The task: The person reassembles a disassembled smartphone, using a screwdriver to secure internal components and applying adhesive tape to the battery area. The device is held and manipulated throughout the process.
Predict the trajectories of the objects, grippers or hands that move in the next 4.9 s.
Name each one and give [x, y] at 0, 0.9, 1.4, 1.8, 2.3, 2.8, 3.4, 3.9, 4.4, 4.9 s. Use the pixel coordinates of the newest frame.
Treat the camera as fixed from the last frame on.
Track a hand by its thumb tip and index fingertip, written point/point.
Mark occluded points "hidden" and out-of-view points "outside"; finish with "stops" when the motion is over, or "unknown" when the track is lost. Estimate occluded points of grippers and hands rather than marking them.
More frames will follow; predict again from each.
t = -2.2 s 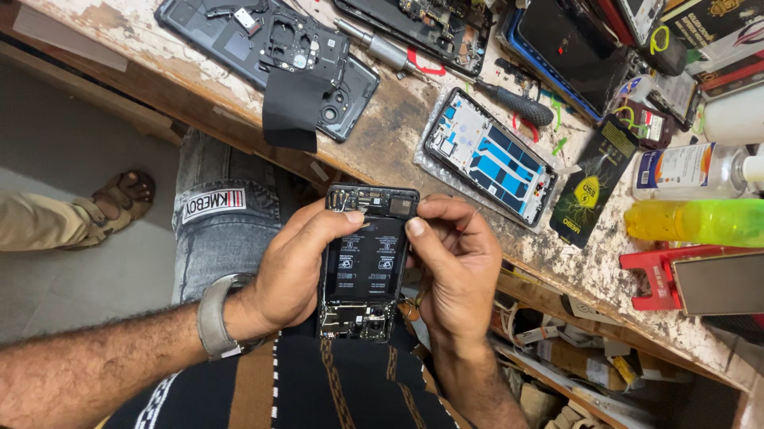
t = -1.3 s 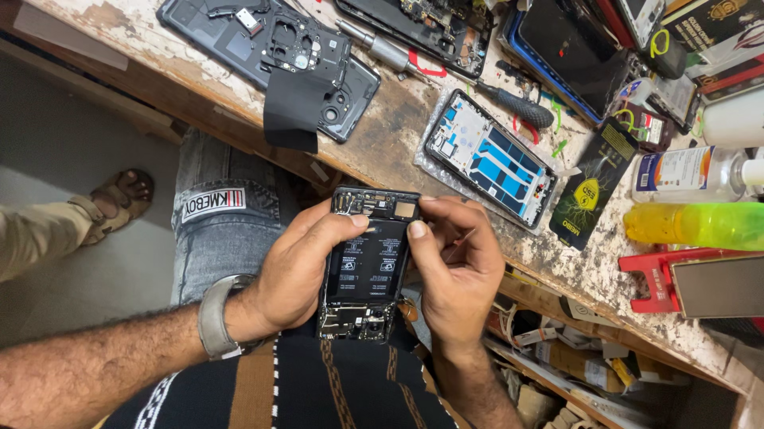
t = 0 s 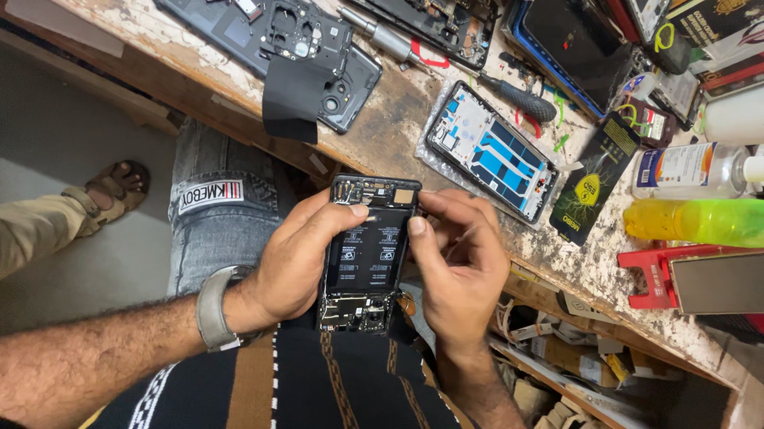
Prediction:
thin clear plastic pry card: hidden hidden hidden [455, 235] [456, 240] [459, 244] [462, 249] hidden hidden hidden
left hand: [353, 210]/[388, 200] [355, 211]/[389, 199] [369, 206]/[400, 195] [380, 222]/[405, 208] [385, 222]/[411, 205] [386, 224]/[411, 215] [388, 228]/[407, 226] [388, 230]/[405, 229] [395, 237]/[415, 222] [388, 229]/[414, 204]
right hand: [416, 221]/[428, 198] [418, 218]/[430, 195] [426, 215]/[434, 198] [418, 226]/[415, 203] [420, 227]/[418, 205] [427, 225]/[426, 207] [427, 234]/[421, 212] [427, 235]/[423, 216] [425, 236]/[429, 219] [440, 236]/[455, 214]

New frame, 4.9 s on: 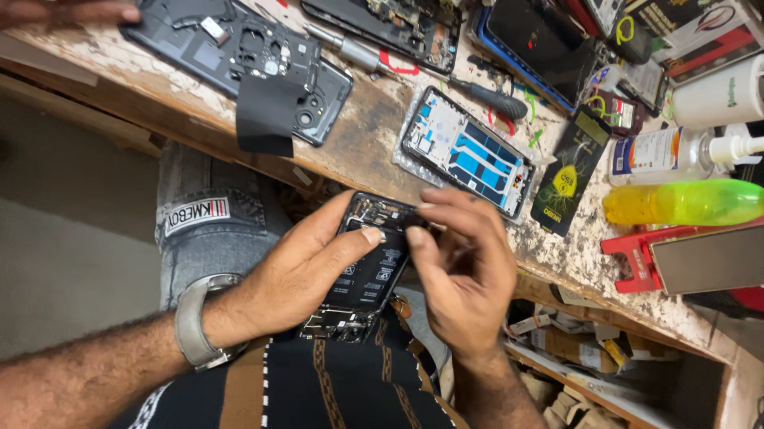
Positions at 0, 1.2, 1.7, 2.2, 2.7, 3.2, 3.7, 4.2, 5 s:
opened smartphone with exposed battery: [358, 268] [384, 174] [324, 69] [314, 74] [321, 72] [319, 71] [323, 72] [313, 87] [263, 80]
thin clear plastic pry card: hidden hidden [439, 202] [416, 184] [414, 181] [414, 183] [399, 190] hidden hidden
small flex board with gold contacts: hidden hidden hidden hidden hidden hidden hidden [371, 190] [331, 171]
left hand: [366, 236]/[391, 210] [367, 225]/[390, 189] [346, 141]/[338, 75] [347, 148]/[329, 77] [350, 147]/[333, 79] [348, 148]/[336, 81] [347, 145]/[345, 85] [334, 139]/[337, 83] [280, 128]/[285, 70]
right hand: [419, 239]/[431, 217] [492, 98]/[512, 56] [454, 222]/[469, 185] [416, 195]/[435, 189] [418, 192]/[432, 189] [417, 194]/[434, 194] [418, 195]/[432, 186] [406, 197]/[401, 178] [367, 164]/[368, 157]

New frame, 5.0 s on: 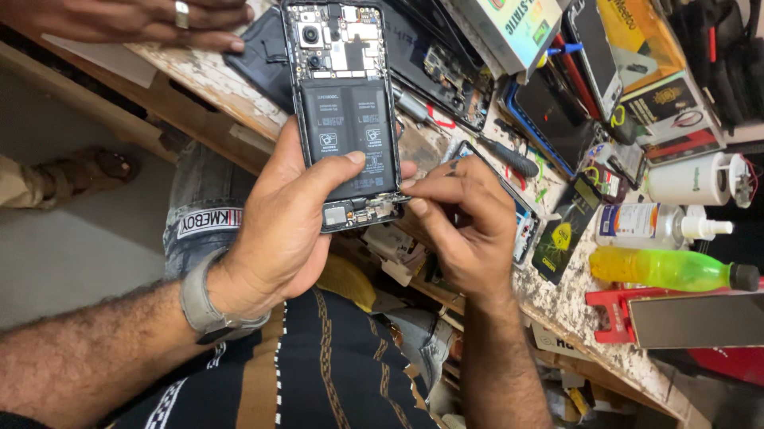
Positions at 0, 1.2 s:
opened smartphone with exposed battery: [341, 116] [300, 113]
small flex board with gold contacts: [382, 201] [329, 158]
left hand: [350, 159]/[359, 109] [310, 170]/[307, 100]
right hand: [412, 199]/[415, 194] [356, 152]/[359, 153]

